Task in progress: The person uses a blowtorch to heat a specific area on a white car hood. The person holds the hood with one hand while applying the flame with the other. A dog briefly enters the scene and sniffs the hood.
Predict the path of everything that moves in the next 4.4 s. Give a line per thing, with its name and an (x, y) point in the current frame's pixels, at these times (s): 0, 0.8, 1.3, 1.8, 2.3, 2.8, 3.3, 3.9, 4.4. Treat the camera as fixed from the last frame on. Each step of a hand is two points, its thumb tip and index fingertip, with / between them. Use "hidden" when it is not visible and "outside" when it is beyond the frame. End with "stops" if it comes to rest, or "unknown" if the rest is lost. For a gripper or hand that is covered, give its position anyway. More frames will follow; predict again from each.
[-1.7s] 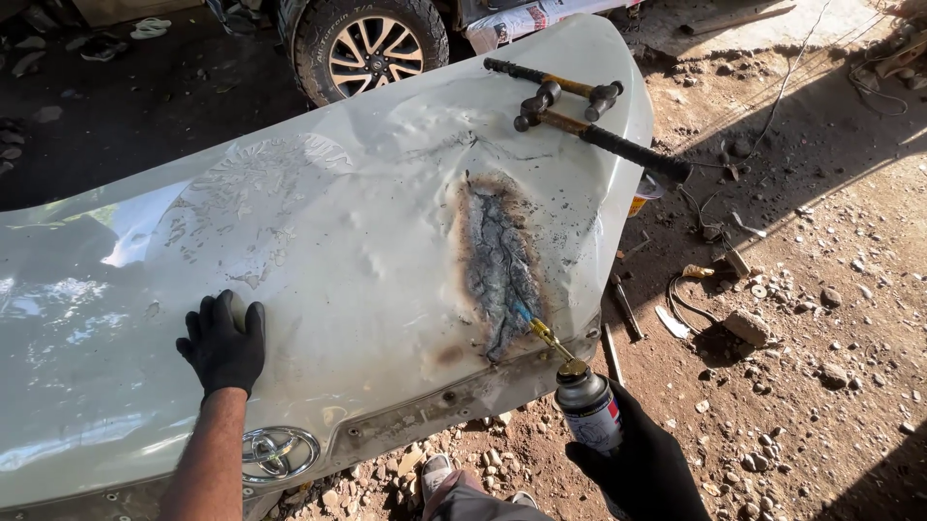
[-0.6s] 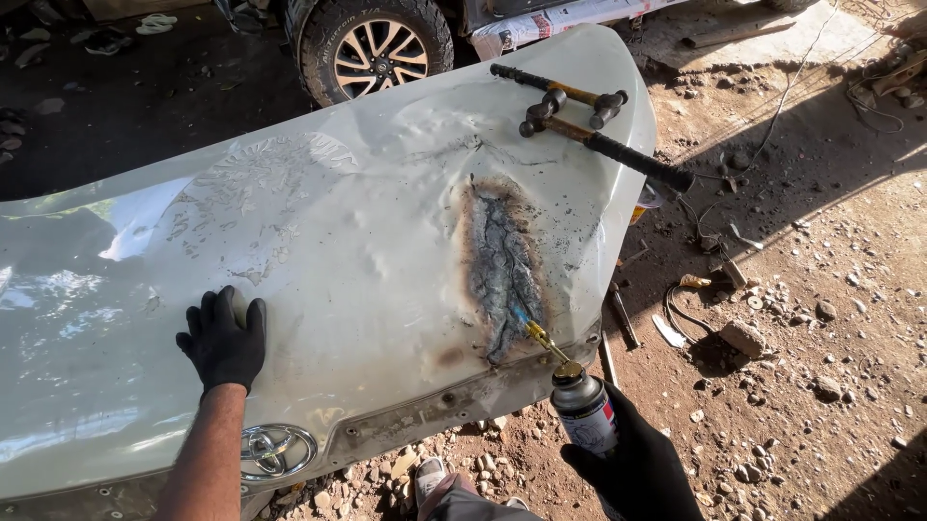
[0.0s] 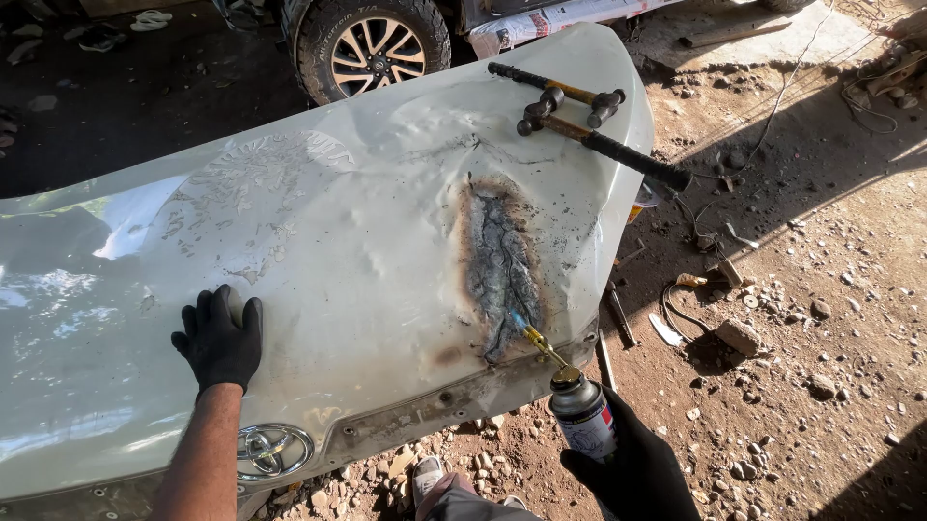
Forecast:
right hand: (560, 455)/(596, 386) (565, 457)/(605, 389) (562, 461)/(604, 393) (558, 469)/(598, 400) (557, 474)/(594, 407) (557, 469)/(595, 398) (557, 465)/(592, 396) (560, 461)/(600, 394) (559, 456)/(595, 388)

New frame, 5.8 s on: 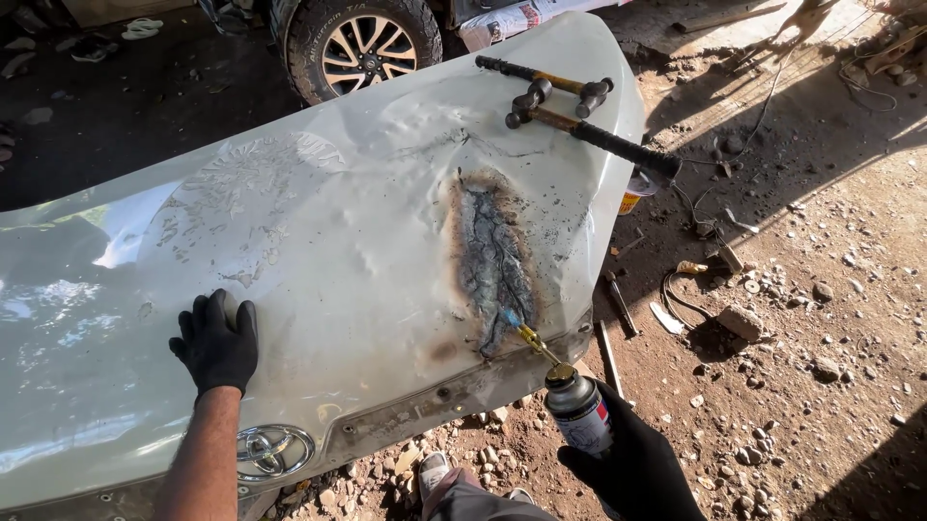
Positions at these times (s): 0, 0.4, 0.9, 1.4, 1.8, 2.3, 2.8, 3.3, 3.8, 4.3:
butane canister blowtorch: (577, 410) (572, 413) (567, 424) (569, 440) (562, 445) (557, 451) (542, 451) stops
right hand: (559, 451)/(597, 381) (556, 456)/(589, 385) (553, 470)/(584, 400) (559, 493)/(589, 405) (555, 500)/(584, 405) (555, 509)/(578, 412) (549, 510)/(565, 414) (547, 508)/(557, 415) (545, 508)/(560, 414) (540, 509)/(555, 416)

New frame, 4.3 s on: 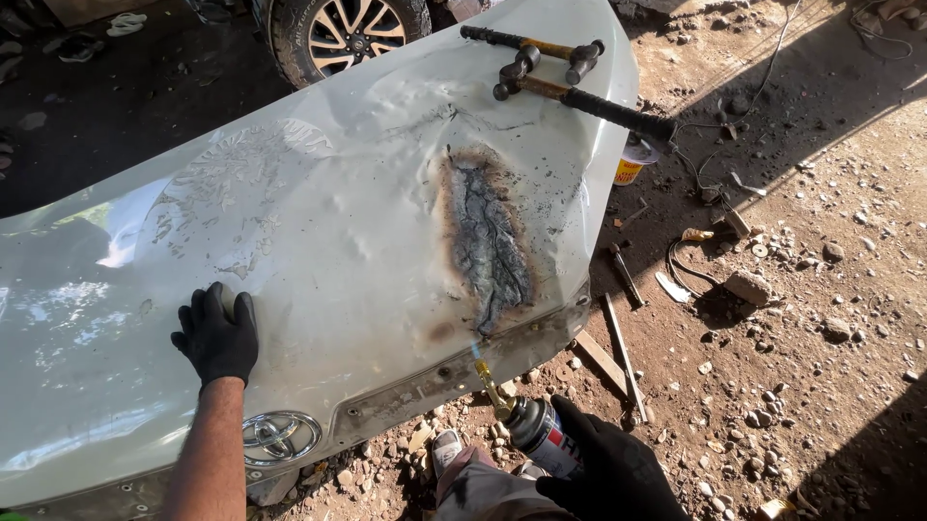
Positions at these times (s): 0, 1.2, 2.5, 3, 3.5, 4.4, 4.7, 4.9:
butane canister blowtorch: (540, 433) (550, 430) (556, 398) (547, 383) (534, 352) (537, 365) (534, 358) (532, 354)
left hand: (245, 299)/(220, 288) (246, 299)/(223, 289) (247, 302)/(222, 290) (247, 296)/(219, 284) (262, 300)/(230, 290) (274, 295)/(243, 289) (278, 299)/(247, 294) (282, 302)/(251, 292)
right hand: (546, 485)/(558, 392) (556, 485)/(571, 394) (549, 451)/(577, 360) (533, 427)/(566, 347) (504, 381)/(555, 324) (501, 382)/(570, 338) (497, 371)/(566, 334) (496, 362)/(560, 331)

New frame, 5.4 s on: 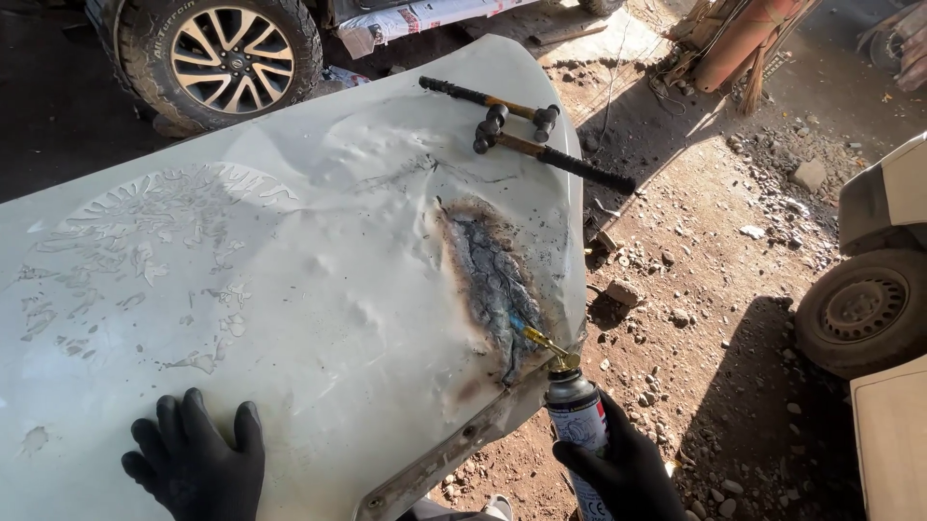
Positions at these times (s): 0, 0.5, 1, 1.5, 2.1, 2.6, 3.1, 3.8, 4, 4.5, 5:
butane canister blowtorch: (579, 421) (574, 411) (575, 406) (578, 402) (582, 406) (586, 420) (599, 427) (593, 427) (595, 429) (590, 435) (583, 414)
right hand: (557, 439)/(590, 394) (549, 434)/(586, 385) (551, 428)/(585, 383) (553, 419)/(588, 373) (555, 429)/(595, 381) (563, 443)/(604, 392) (574, 448)/(616, 400) (568, 453)/(608, 402) (571, 453)/(613, 403) (565, 457)/(606, 407) (558, 440)/(597, 386)

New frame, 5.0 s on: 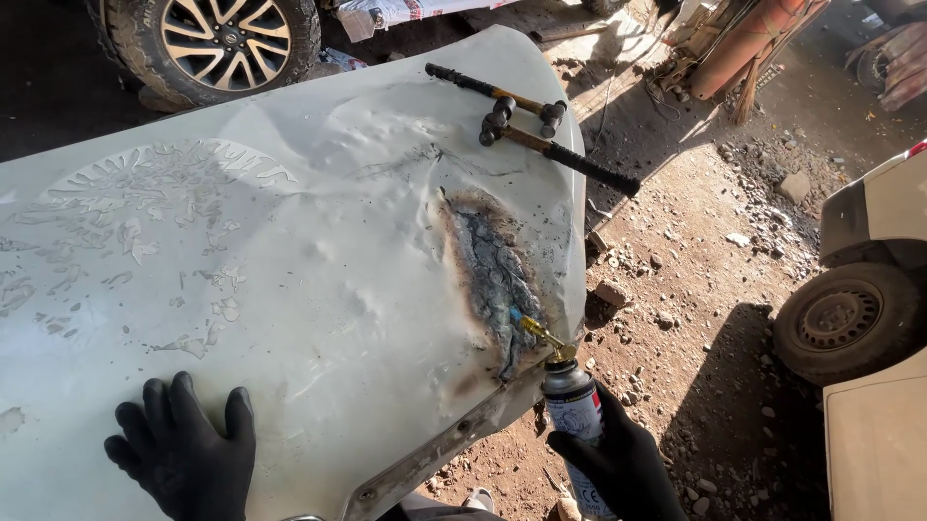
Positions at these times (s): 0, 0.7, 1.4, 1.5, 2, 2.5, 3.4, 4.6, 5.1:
butane canister blowtorch: (575, 414) (569, 390) (569, 383) (569, 382) (566, 378) (567, 366) (567, 349) (560, 342) (553, 347)
right hand: (550, 438)/(590, 386) (546, 407)/(578, 364) (547, 402)/(578, 363) (546, 400)/(577, 363) (545, 394)/(576, 356) (544, 385)/(577, 343) (548, 367)/(574, 326) (541, 361)/(565, 311) (535, 366)/(558, 320)

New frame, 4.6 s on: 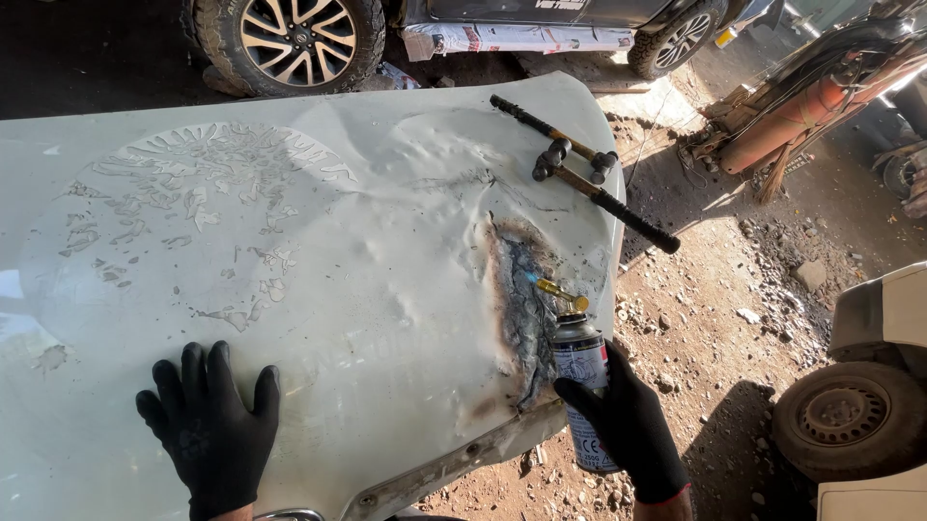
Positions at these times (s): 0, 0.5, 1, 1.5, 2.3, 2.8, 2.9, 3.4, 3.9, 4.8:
butane canister blowtorch: (582, 370) (575, 375) (568, 373) (582, 364) (586, 338) (580, 316) (579, 312) (576, 301) (576, 302) (587, 305)
right hand: (562, 385)/(591, 343) (555, 390)/(582, 350) (554, 391)/(577, 346) (566, 381)/(602, 331) (567, 357)/(592, 304) (563, 335)/(592, 284) (562, 331)/(590, 280) (558, 320)/(579, 278) (559, 320)/(589, 278) (571, 320)/(607, 277)

